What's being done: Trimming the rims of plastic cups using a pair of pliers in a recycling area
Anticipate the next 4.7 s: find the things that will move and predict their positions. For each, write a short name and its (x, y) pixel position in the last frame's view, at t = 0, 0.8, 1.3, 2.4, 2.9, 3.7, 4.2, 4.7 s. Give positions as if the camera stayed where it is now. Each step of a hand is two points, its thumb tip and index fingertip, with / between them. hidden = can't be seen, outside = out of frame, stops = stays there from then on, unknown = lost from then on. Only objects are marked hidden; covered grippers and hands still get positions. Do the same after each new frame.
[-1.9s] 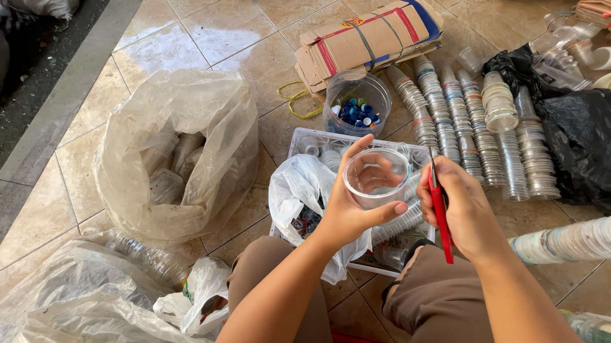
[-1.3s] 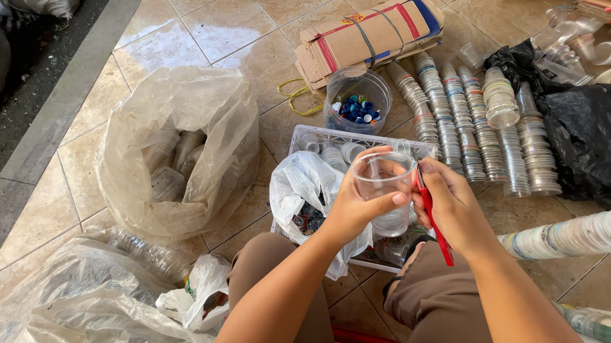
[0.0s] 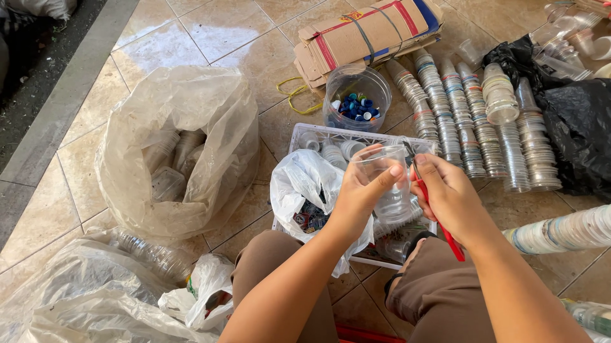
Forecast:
clear plastic cup: (385, 182) (385, 188) (384, 187) (377, 179) (374, 175) (378, 180) (382, 184) (374, 175)
left hand: (400, 170)/(381, 146) (405, 177)/(385, 151) (403, 176)/(384, 151) (390, 165)/(369, 143) (387, 169)/(367, 134) (354, 150)/(372, 138) (355, 149)/(377, 138) (358, 149)/(369, 137)

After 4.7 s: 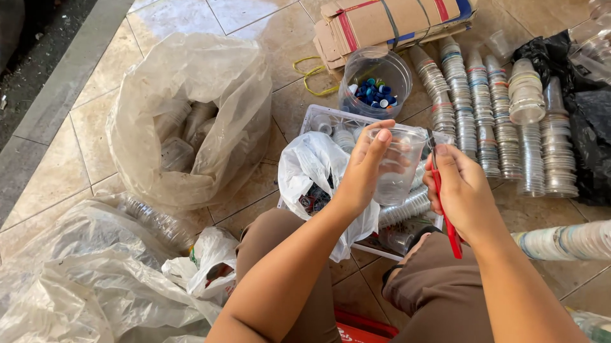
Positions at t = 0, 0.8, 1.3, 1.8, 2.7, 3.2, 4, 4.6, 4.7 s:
red utility knife: (443, 198) (442, 193) (442, 195) (445, 197) (442, 189) (440, 190) (436, 184) stops
right hand: (439, 151)/(427, 170) (443, 143)/(427, 171) (442, 144)/(426, 174) (443, 146)/(427, 174) (440, 141)/(428, 170) (436, 140)/(427, 171) (433, 136)/(426, 165) stops

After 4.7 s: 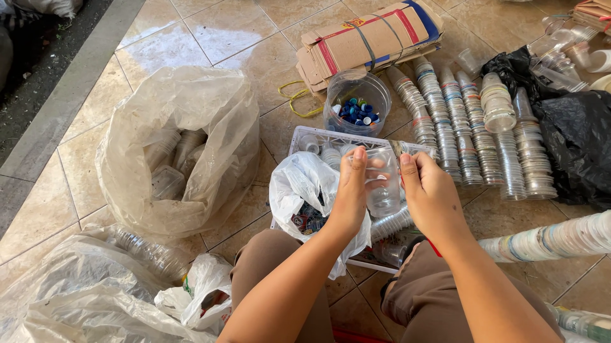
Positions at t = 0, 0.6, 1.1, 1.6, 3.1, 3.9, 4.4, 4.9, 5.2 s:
red utility knife: (412, 198) (431, 205) (401, 214) (393, 217) outside (511, 218) (458, 208) (485, 224) (483, 216)
clear plastic cup: (379, 181) (373, 175) (340, 183) (328, 184) outside outside outside stops
clear plastic cup: hidden hidden hidden hidden hidden hidden (378, 261) (424, 185) (419, 200)
left hand: (357, 150)/(364, 148) (363, 161)/(359, 138) (352, 210)/(324, 154) (349, 209)/(298, 168) (364, 184)/(373, 143) (395, 218)/(400, 214) (364, 267)/(366, 262) (419, 215)/(419, 180) (425, 222)/(424, 168)
right hand: (405, 154)/(402, 180) (412, 158)/(408, 165) (368, 197)/(373, 203) (376, 169)/(375, 178) outside (479, 184)/(501, 164) (434, 194)/(451, 179) (446, 180)/(447, 186) (447, 198)/(455, 184)

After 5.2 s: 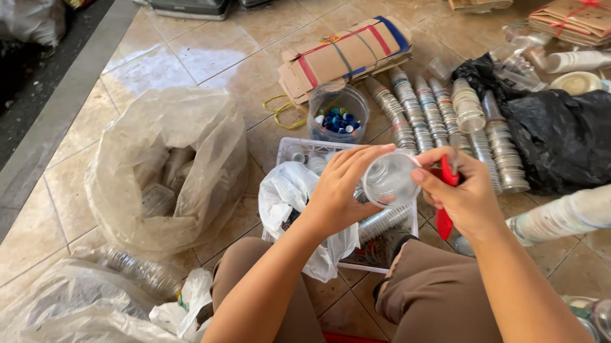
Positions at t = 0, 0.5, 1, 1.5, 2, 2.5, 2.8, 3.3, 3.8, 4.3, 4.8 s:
red utility knife: (447, 191) (432, 202) (403, 203) (395, 196) (387, 192) (385, 192) (384, 189) (379, 190) (408, 170) (407, 169) (405, 159)
clear plastic cup: (390, 179) (376, 193) (361, 189) (358, 184) (353, 188) (352, 185) (351, 182) (346, 181) (376, 174) stops
left hand: (396, 196)/(389, 146) (377, 226)/(365, 149) (375, 235)/(364, 152) (383, 209)/(356, 147) (376, 200)/(350, 151) (375, 191)/(345, 150) (375, 189)/(342, 150) (368, 182)/(336, 148) (360, 159)/(362, 141) stops
right hand: (415, 177)/(422, 165) (418, 183)/(408, 171) (409, 175)/(401, 205) (397, 167)/(392, 208) (390, 161)/(386, 200) (387, 159)/(382, 196) (386, 159)/(382, 195) (377, 164)/(376, 197) (410, 150)/(399, 176) (411, 149)/(404, 183) (409, 152)/(397, 176)

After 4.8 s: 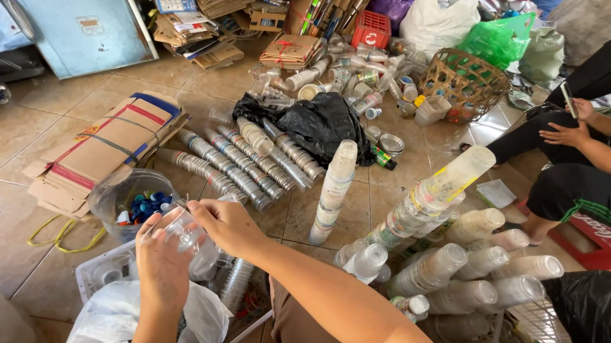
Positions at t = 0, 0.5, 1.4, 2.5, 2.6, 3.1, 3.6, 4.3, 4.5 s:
red utility knife: (195, 214) (189, 217) (225, 250) (214, 257) (214, 256) (205, 261) (197, 260) (207, 264) (208, 263)
clear plastic cup: (186, 238) (181, 241) (175, 246) (155, 262) (150, 263) (135, 275) (133, 272) (159, 267) (157, 267)
left hand: (157, 235)/(156, 216) (154, 237)/(146, 220) (158, 231)/(138, 208) (127, 262)/(127, 223) (123, 269)/(122, 224) (134, 300)/(115, 236) (127, 275)/(107, 237) (133, 255)/(121, 236) (125, 255)/(119, 236)
right hand: (193, 207)/(199, 232) (189, 210)/(190, 227) (196, 205)/(206, 236) (184, 217)/(196, 251) (184, 218)/(197, 250) (177, 228)/(200, 265) (177, 229)/(191, 264) (179, 221)/(196, 258) (181, 219)/(190, 255)

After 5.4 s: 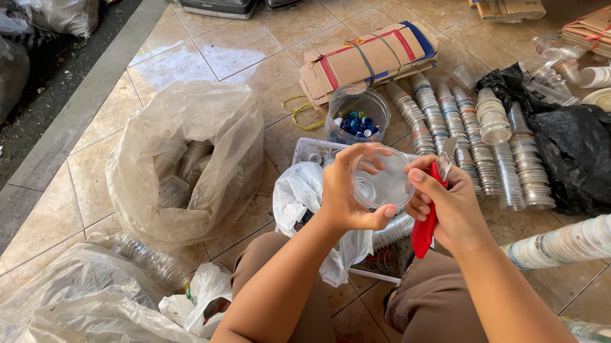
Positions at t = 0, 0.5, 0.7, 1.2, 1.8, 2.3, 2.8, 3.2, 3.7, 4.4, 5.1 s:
red utility knife: (430, 202) (423, 205) (417, 205) (408, 207) (415, 212) outside outside outside outside (498, 198) (486, 226)
clear plastic cup: (380, 179) (364, 173) (360, 174) (352, 179) (361, 164) outside outside outside outside hidden hidden
left hand: (401, 212)/(371, 144) (384, 195)/(352, 140) (378, 198)/(348, 143) (374, 201)/(342, 148) (377, 196)/(338, 136) (353, 168)/(342, 119) (345, 164)/(341, 125) (359, 165)/(362, 132) (391, 182)/(396, 172) (395, 216)/(397, 216) (405, 184)/(415, 171)
right hand: (412, 175)/(409, 170) (410, 168)/(400, 164) (394, 184)/(392, 175) (384, 192)/(382, 188) (399, 157)/(382, 182) outside outside outside outside (492, 164)/(502, 158) (453, 189)/(451, 185)

